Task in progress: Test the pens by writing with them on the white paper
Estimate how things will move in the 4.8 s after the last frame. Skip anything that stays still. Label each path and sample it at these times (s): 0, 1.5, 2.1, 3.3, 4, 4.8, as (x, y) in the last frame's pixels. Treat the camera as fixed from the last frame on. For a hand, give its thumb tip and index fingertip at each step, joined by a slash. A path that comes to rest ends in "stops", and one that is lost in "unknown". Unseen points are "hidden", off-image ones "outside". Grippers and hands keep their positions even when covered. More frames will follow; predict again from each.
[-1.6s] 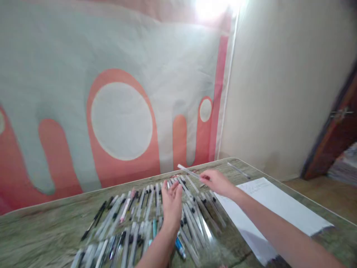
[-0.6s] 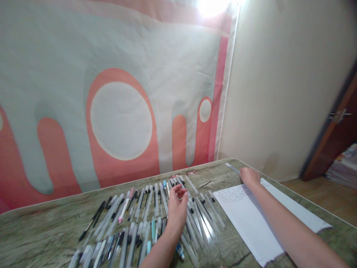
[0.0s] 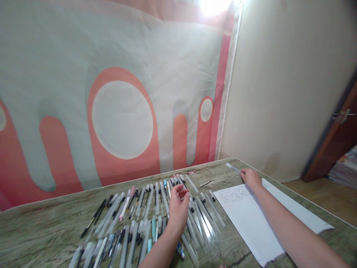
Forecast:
clear pen barrel: (192, 184) (177, 186) (172, 193) (174, 194) (173, 193) (155, 189)
left hand: (189, 193)/(183, 187) (180, 188)/(179, 187) (168, 186)/(171, 191) (171, 187)/(173, 192) (168, 186)/(171, 190) (152, 186)/(152, 187)
right hand: (240, 173)/(241, 173) (184, 186)/(183, 181) (190, 185)/(191, 187) (190, 189)/(191, 192) (193, 186)/(195, 189) (188, 184)/(187, 184)

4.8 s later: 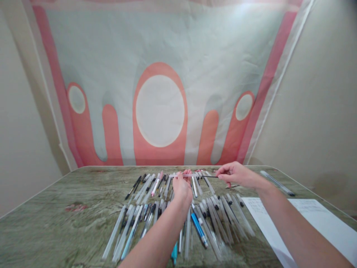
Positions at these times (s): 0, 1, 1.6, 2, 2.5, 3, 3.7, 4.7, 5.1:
clear pen barrel: (185, 175) (197, 176) stops
left hand: (181, 172)/(181, 173) (193, 175)/(196, 177) stops
right hand: (219, 178)/(217, 178) (216, 167)/(215, 172) (227, 183)/(226, 183) (216, 179)/(215, 179) (214, 179)/(210, 177) (214, 179)/(210, 174) (212, 176)/(208, 175) (211, 172)/(211, 179) (210, 173)/(212, 180)

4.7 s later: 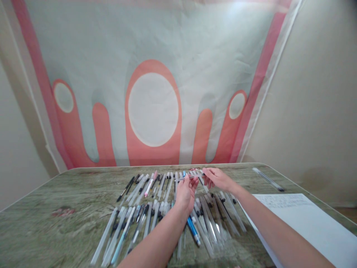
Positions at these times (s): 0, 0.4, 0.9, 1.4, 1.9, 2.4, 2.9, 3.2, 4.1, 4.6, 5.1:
clear pen barrel: (190, 177) (189, 178) (190, 178) (190, 178) (190, 176) (196, 172) (232, 160) (284, 186) (301, 203) stops
left hand: (187, 176)/(190, 177) (187, 176)/(190, 177) (188, 176)/(191, 178) (187, 176)/(190, 178) (187, 175)/(191, 176) (191, 173)/(194, 173) (229, 195)/(231, 200) outside/(287, 260) outside stops
right hand: (204, 171)/(204, 179) (202, 172)/(205, 179) (203, 172)/(206, 181) (203, 173)/(205, 178) (203, 170)/(206, 180) (202, 177)/(198, 170) (231, 158)/(221, 162) (267, 187)/(269, 191) (283, 204)/(287, 210) stops

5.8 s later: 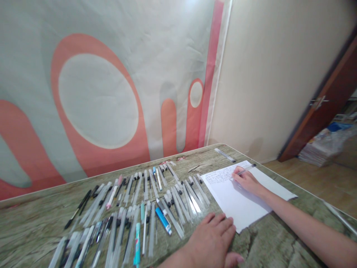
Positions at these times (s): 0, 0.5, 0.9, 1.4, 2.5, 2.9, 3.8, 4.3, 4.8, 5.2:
clear pen barrel: (243, 171) (243, 171) (244, 171) (219, 168) (178, 164) (175, 165) (189, 177) (189, 178) (194, 174) (194, 174)
left hand: (246, 265)/(239, 229) (245, 265)/(239, 229) (245, 265)/(238, 229) (237, 253)/(230, 224) (185, 192)/(185, 190) (183, 192)/(184, 190) (178, 180)/(179, 184) (177, 179)/(177, 184) (173, 178)/(175, 183) (172, 178)/(174, 183)
right hand: (234, 175)/(236, 179) (233, 174)/(236, 179) (234, 173)/(236, 178) (210, 169)/(208, 168) (175, 167)/(172, 163) (172, 168)/(170, 165) (180, 178)/(179, 172) (181, 177)/(180, 171) (184, 174)/(181, 174) (183, 174)/(183, 177)

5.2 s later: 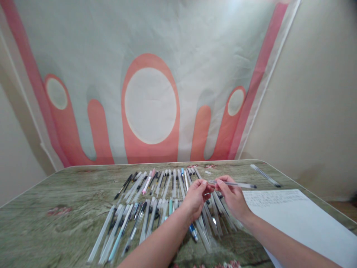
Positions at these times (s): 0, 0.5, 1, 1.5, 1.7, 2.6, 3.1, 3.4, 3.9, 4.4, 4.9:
clear pen barrel: (231, 184) (231, 184) (231, 183) (231, 183) (232, 183) (211, 172) (216, 188) (223, 195) (220, 202) (218, 200) (204, 187)
small clear pen cap: (209, 173) (209, 173) (209, 173) (209, 173) (209, 173) (207, 172) (204, 180) (200, 181) (201, 181) (202, 180) (196, 172)
left hand: (207, 181)/(207, 186) (208, 181)/(208, 186) (208, 181)/(207, 186) (209, 182)/(207, 187) (209, 183)/(207, 187) (199, 179)/(201, 184) (204, 180)/(205, 181) (197, 177)/(198, 181) (198, 176)/(199, 181) (209, 182)/(201, 177) (205, 177)/(194, 168)
right hand: (219, 181)/(218, 184) (219, 181)/(218, 184) (219, 181)/(218, 184) (219, 181)/(218, 185) (218, 181)/(218, 186) (208, 172)/(206, 169) (208, 184)/(206, 181) (212, 188)/(206, 180) (212, 193)/(211, 191) (212, 193)/(211, 189) (215, 197)/(208, 193)

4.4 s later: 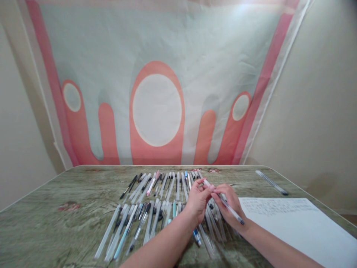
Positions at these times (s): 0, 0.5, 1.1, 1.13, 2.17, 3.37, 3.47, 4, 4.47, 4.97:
clear pen barrel: (223, 200) (210, 188) (211, 187) (211, 186) hidden (268, 175) (263, 178) stops
translucent capped pen: (203, 178) (203, 178) (203, 178) (203, 178) (203, 178) (203, 178) (203, 178) (203, 178) (210, 178) (210, 178)
small clear pen cap: (206, 183) (200, 175) (199, 175) (199, 175) hidden hidden hidden hidden hidden hidden
left hand: (213, 186)/(205, 180) (209, 181)/(198, 172) (207, 180)/(198, 173) (206, 180)/(197, 172) (206, 185)/(202, 178) (209, 190)/(206, 184) (210, 191)/(206, 185) (214, 197)/(213, 189) (211, 196)/(210, 187) (209, 193)/(207, 186)

